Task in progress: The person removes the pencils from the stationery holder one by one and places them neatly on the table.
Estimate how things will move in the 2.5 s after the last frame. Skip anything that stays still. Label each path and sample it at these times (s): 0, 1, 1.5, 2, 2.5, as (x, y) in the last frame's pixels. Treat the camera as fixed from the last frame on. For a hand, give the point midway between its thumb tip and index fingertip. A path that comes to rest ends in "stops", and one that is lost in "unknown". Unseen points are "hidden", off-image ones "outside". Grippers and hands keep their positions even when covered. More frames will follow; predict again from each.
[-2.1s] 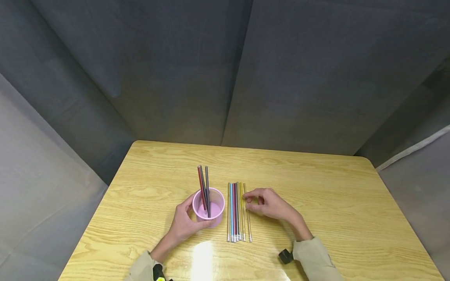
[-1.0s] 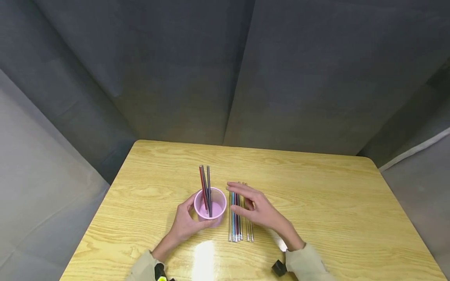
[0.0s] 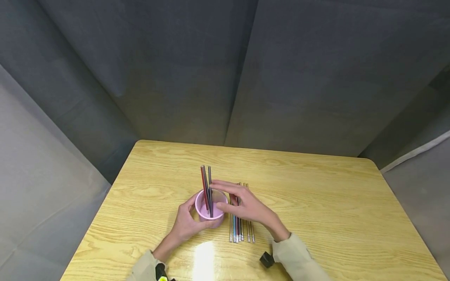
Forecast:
black striped pencil: (211, 192) (213, 192) (215, 190) (218, 188) (224, 183)
right hand: (224, 195) (225, 194) (228, 193) (232, 189) (238, 183)

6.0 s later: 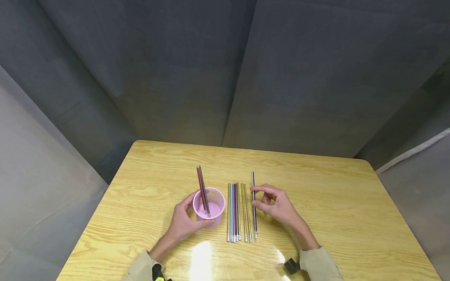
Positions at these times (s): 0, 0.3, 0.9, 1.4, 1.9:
black striped pencil: (255, 205) (256, 207) (253, 211) stops

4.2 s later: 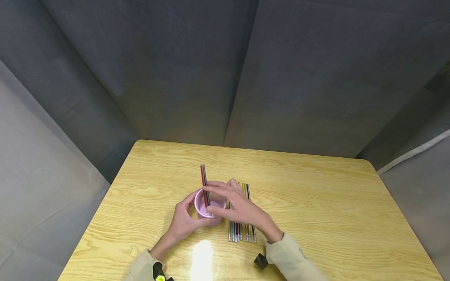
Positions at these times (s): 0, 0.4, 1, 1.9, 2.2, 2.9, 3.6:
dark blue pencil: (207, 190) (209, 190) (214, 188) (230, 177) (236, 177) (249, 183) (257, 194)
right hand: (216, 198) (216, 196) (222, 191) (239, 178) (243, 177) (255, 182) (263, 189)

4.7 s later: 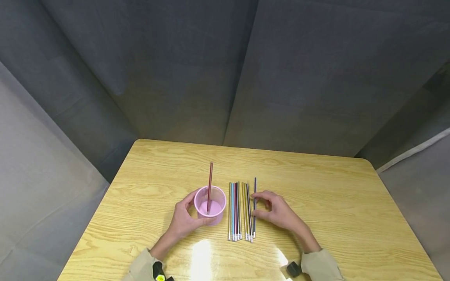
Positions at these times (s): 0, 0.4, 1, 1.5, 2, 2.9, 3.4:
right hand: (261, 203) (259, 205) (259, 202) (259, 200) (247, 194) (228, 191) (222, 190)

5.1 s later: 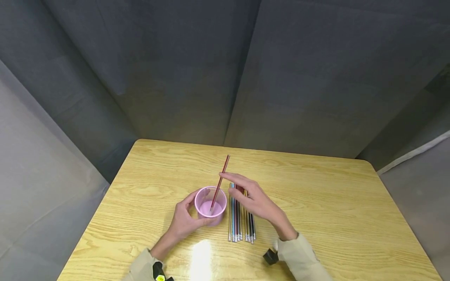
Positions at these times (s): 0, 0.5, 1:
red pencil: (220, 183) (228, 180) (237, 179)
right hand: (235, 181) (240, 179) (248, 178)

